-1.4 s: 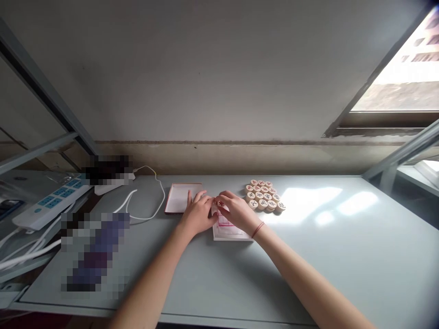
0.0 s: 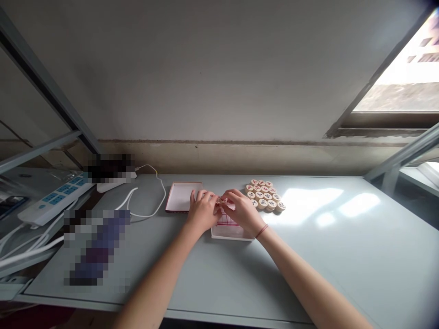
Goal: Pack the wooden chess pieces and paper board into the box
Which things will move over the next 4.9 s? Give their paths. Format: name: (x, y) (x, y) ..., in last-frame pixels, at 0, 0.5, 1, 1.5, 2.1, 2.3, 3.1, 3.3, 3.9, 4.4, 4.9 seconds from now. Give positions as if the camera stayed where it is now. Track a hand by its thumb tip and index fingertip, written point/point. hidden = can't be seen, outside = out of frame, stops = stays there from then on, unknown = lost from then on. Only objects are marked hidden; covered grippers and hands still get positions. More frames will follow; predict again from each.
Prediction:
round wooden chess piece: hidden hidden hidden (253, 184) (250, 182) (243, 193) (227, 209) (226, 209) (225, 209) (220, 209) hidden
round wooden chess piece: (254, 181) (254, 181) (254, 180) (254, 180) (251, 177) (245, 188) (229, 205) (229, 206) (237, 200) (224, 205) (223, 205)
left hand: (218, 208)/(221, 200) (217, 210)/(220, 201) (216, 205)/(220, 203) (216, 206)/(220, 206) (220, 209)/(220, 207) (220, 209)/(222, 204) (230, 214)/(230, 201) (230, 209)/(231, 203) (227, 214)/(226, 208) (220, 210)/(222, 204) (216, 209)/(221, 206)
right hand: (225, 205)/(221, 201) (221, 207)/(218, 207) (251, 181)/(250, 178) (251, 185)/(251, 180) (248, 181)/(247, 178) (243, 191)/(242, 190) (228, 207)/(228, 205) (228, 205)/(231, 204) (234, 202)/(235, 200) (228, 212)/(222, 213) (227, 209)/(222, 210)

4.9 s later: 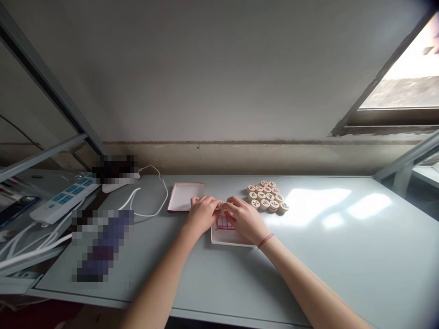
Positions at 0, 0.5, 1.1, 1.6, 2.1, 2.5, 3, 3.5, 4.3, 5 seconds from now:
round wooden chess piece: hidden hidden hidden (261, 186) (243, 195) (237, 205) (225, 196) (233, 209) hidden hidden
round wooden chess piece: hidden hidden hidden (262, 183) (245, 191) (240, 201) (250, 195) (246, 200) (233, 207) (234, 207)
left hand: (217, 210)/(223, 207) (218, 210)/(222, 206) (224, 200)/(230, 193) (224, 203)/(230, 202) (234, 204)/(235, 190) (240, 210)/(243, 201) (227, 197)/(228, 197) (240, 211)/(240, 216) (225, 211)/(231, 203) (227, 211)/(229, 207)
right hand: (228, 210)/(223, 211) (228, 210)/(222, 211) (251, 185)/(249, 182) (260, 186)/(260, 183) (242, 191)/(241, 188) (239, 203)/(236, 203) (249, 194)/(246, 195) (245, 198)/(243, 197) (239, 211)/(231, 209) (239, 210)/(237, 211)

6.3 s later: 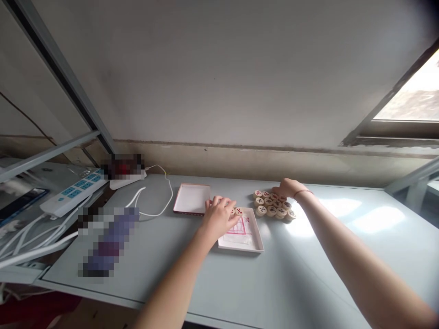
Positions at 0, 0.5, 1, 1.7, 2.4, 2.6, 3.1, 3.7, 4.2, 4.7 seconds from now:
round wooden chess piece: (276, 193) (246, 209) (239, 206) (247, 211) (248, 214) hidden hidden hidden hidden hidden
round wooden chess piece: (276, 189) (249, 205) (258, 206) (275, 197) (261, 200) (260, 203) (248, 213) stops
left hand: (239, 216)/(237, 205) (250, 216)/(254, 204) (246, 214)/(245, 204) (245, 213)/(251, 215) (250, 222)/(251, 222) (249, 222)/(250, 220) (247, 219)/(246, 208) (244, 219)/(246, 210) (243, 220)/(245, 209) (224, 213)/(227, 210)
right hand: (274, 188)/(279, 191) (248, 206)/(251, 212) (254, 203)/(258, 213) (271, 196)/(271, 190) (263, 199)/(261, 195) (261, 201)/(257, 196) (249, 211)/(249, 213) (250, 217)/(243, 215) stops

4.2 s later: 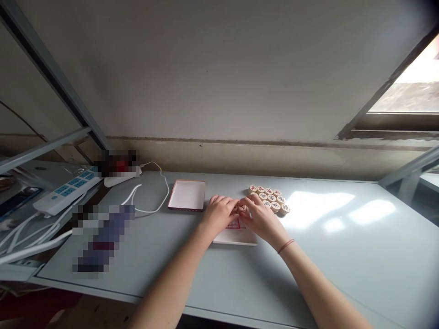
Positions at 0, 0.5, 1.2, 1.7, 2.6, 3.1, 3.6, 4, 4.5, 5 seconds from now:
round wooden chess piece: hidden hidden hidden (229, 199) (218, 218) (217, 216) hidden hidden hidden hidden
round wooden chess piece: (253, 188) (253, 188) (251, 189) (233, 195) (237, 204) (233, 208) (219, 212) stops
round wooden chess piece: hidden hidden hidden hidden hidden (260, 189) (260, 189) (260, 189) (262, 186) (242, 189)
left hand: (237, 215)/(239, 204) (218, 208)/(222, 205) (223, 209)/(223, 197) (235, 205)/(237, 194) (221, 225)/(220, 223) (218, 221)/(221, 223) (210, 211)/(213, 214) (211, 213)/(214, 211) (212, 211)/(215, 208) (223, 210)/(223, 198)
right hand: (245, 210)/(241, 208) (244, 210)/(238, 207) (250, 191)/(247, 190) (232, 199)/(230, 193) (235, 203)/(233, 203) (232, 211)/(227, 208) (224, 221)/(219, 221) (222, 218)/(221, 218) (258, 186)/(260, 181) (240, 188)/(244, 180)

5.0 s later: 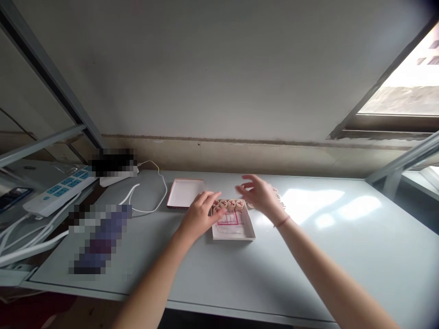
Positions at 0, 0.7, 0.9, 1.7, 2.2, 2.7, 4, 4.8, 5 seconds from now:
round wooden chess piece: (239, 190) (225, 214) (226, 214) hidden hidden hidden hidden hidden hidden
round wooden chess piece: (241, 186) (248, 195) (243, 201) (228, 209) stops
round wooden chess piece: hidden hidden hidden hidden hidden (263, 185) (234, 213) hidden hidden
round wooden chess piece: hidden hidden hidden (267, 188) (265, 184) (264, 181) (241, 204) (235, 210) (234, 209)
left hand: (223, 208)/(223, 196) (226, 214)/(227, 214) (226, 216)/(227, 218) (220, 214)/(224, 205) (219, 201)/(231, 199) (223, 206)/(230, 204) (235, 216)/(235, 217) (223, 213)/(228, 210) (224, 214)/(228, 211)
right hand: (239, 186)/(242, 179) (249, 194)/(247, 195) (239, 200)/(239, 201) (232, 214)/(227, 216) (260, 185)/(261, 184) (260, 185)/(260, 182) (241, 207)/(239, 205) (237, 213)/(232, 216) (241, 206)/(238, 205)

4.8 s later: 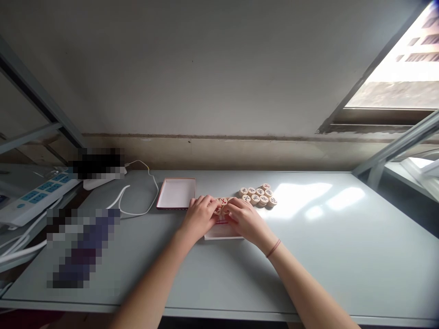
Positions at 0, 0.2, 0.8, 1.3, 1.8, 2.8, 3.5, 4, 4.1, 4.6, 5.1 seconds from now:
round wooden chess piece: hidden hidden (266, 184) (228, 209) (235, 207) hidden hidden hidden hidden hidden hidden
round wooden chess piece: (265, 186) (265, 186) (267, 180) (234, 204) (245, 200) (234, 207) stops
round wooden chess piece: hidden hidden hidden hidden hidden hidden (217, 207) (210, 219) (210, 220) hidden hidden
round wooden chess piece: (244, 190) (244, 190) (244, 190) (244, 190) (244, 190) (244, 190) (223, 204) (228, 207) (227, 208) (211, 216) (209, 219)
left hand: (215, 213)/(219, 209) (215, 214)/(219, 210) (224, 214)/(224, 205) (230, 212)/(234, 204) (236, 215)/(236, 215) (206, 203)/(209, 207) (220, 211)/(225, 202) (208, 226)/(213, 228) (208, 225)/(213, 228) (199, 208)/(204, 213) (201, 206)/(206, 211)
right hand: (229, 212)/(223, 215) (232, 205)/(229, 204) (262, 181)/(265, 183) (234, 204)/(230, 207) (242, 204)/(242, 201) (242, 190)/(240, 185) (221, 206)/(220, 200) (226, 208)/(224, 204) (225, 211)/(222, 206) (215, 223)/(211, 225) (237, 196)/(234, 192)

